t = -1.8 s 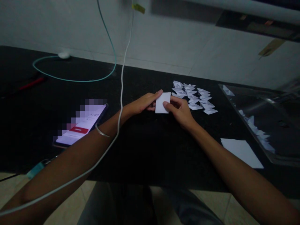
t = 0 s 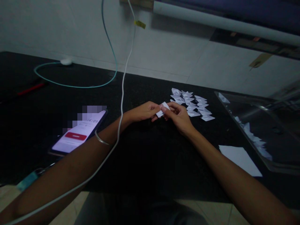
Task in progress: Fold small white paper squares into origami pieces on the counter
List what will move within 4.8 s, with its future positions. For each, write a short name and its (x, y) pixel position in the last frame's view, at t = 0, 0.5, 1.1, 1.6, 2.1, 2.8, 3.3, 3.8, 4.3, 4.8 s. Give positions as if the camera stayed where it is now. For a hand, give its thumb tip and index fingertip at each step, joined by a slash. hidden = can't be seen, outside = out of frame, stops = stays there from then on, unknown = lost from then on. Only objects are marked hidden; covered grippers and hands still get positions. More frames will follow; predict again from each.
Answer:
small folded white paper: (163, 109) (164, 107) (164, 107) (164, 107) (164, 106) (167, 105) (167, 104) (165, 106) (165, 106) (163, 110)
left hand: (166, 108)/(160, 120) (167, 110)/(162, 118) (167, 111)/(161, 117) (166, 111)/(161, 117) (166, 111)/(163, 116) (163, 106)/(159, 113) (160, 97)/(159, 112) (164, 102)/(156, 112) (166, 110)/(161, 118) (166, 107)/(161, 116)
right hand: (161, 108)/(161, 108) (165, 106)/(165, 107) (164, 108)/(165, 107) (164, 109)/(164, 107) (164, 107)/(164, 114) (167, 105)/(168, 114) (167, 105)/(168, 113) (165, 106)/(168, 115) (166, 106)/(167, 115) (162, 110)/(164, 118)

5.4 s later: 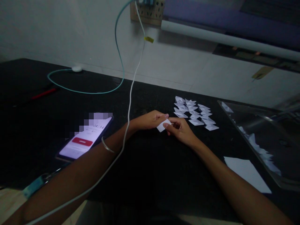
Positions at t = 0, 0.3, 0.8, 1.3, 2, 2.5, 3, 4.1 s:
small folded white paper: (164, 126) (168, 118) (166, 120) (165, 118) (166, 118) (168, 119) (169, 123) (169, 123)
left hand: (170, 117)/(167, 130) (170, 116)/(167, 126) (170, 115)/(164, 124) (169, 114)/(159, 122) (166, 116)/(161, 121) (171, 121)/(161, 126) (172, 122)/(164, 126) (170, 123)/(168, 126)
right hand: (163, 125)/(165, 131) (168, 118)/(170, 126) (167, 118)/(169, 124) (162, 126)/(166, 111) (169, 117)/(167, 119) (170, 116)/(168, 119) stops

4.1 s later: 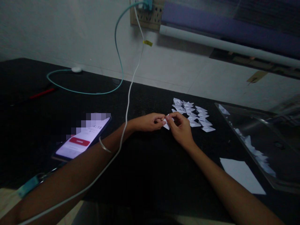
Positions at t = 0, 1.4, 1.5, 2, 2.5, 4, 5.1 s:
small folded white paper: (166, 124) (168, 119) (168, 119) (169, 118) (166, 113) (166, 121) (162, 120)
left hand: (167, 124)/(166, 127) (167, 121)/(161, 125) (167, 121)/(161, 125) (168, 122)/(159, 127) (164, 108)/(161, 124) (166, 118)/(158, 123) (163, 116)/(159, 121)
right hand: (167, 116)/(167, 120) (165, 118)/(168, 124) (164, 118)/(169, 124) (167, 116)/(168, 121) (168, 115)/(165, 112) (168, 116)/(168, 117) (167, 124)/(160, 121)

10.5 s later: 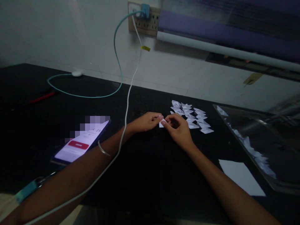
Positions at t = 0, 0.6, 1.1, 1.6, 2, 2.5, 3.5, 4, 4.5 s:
small folded white paper: (162, 124) (163, 121) (164, 122) (163, 125) (162, 125) (158, 127) (165, 120) (163, 115) (162, 114)
right hand: (162, 121)/(164, 121) (162, 123)/(163, 121) (162, 123)/(162, 121) (161, 124)/(161, 124) (161, 125)/(160, 123) (160, 125)/(161, 125) (165, 119)/(166, 119) (166, 118)/(166, 114) (165, 120)/(164, 112)

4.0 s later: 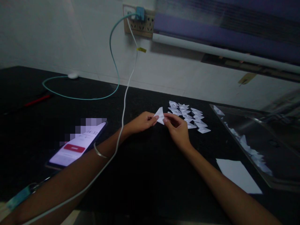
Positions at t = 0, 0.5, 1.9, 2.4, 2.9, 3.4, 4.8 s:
left hand: (160, 117)/(152, 126) (160, 118)/(155, 127) (160, 119)/(156, 127) (159, 114)/(153, 125) (161, 121)/(154, 128) (162, 124)/(156, 129) (160, 117)/(154, 124)
right hand: (163, 119)/(163, 115) (162, 121)/(161, 113) (164, 123)/(157, 117) (163, 128)/(153, 119) (164, 122)/(163, 116) (162, 122)/(164, 117) (168, 119)/(168, 113)

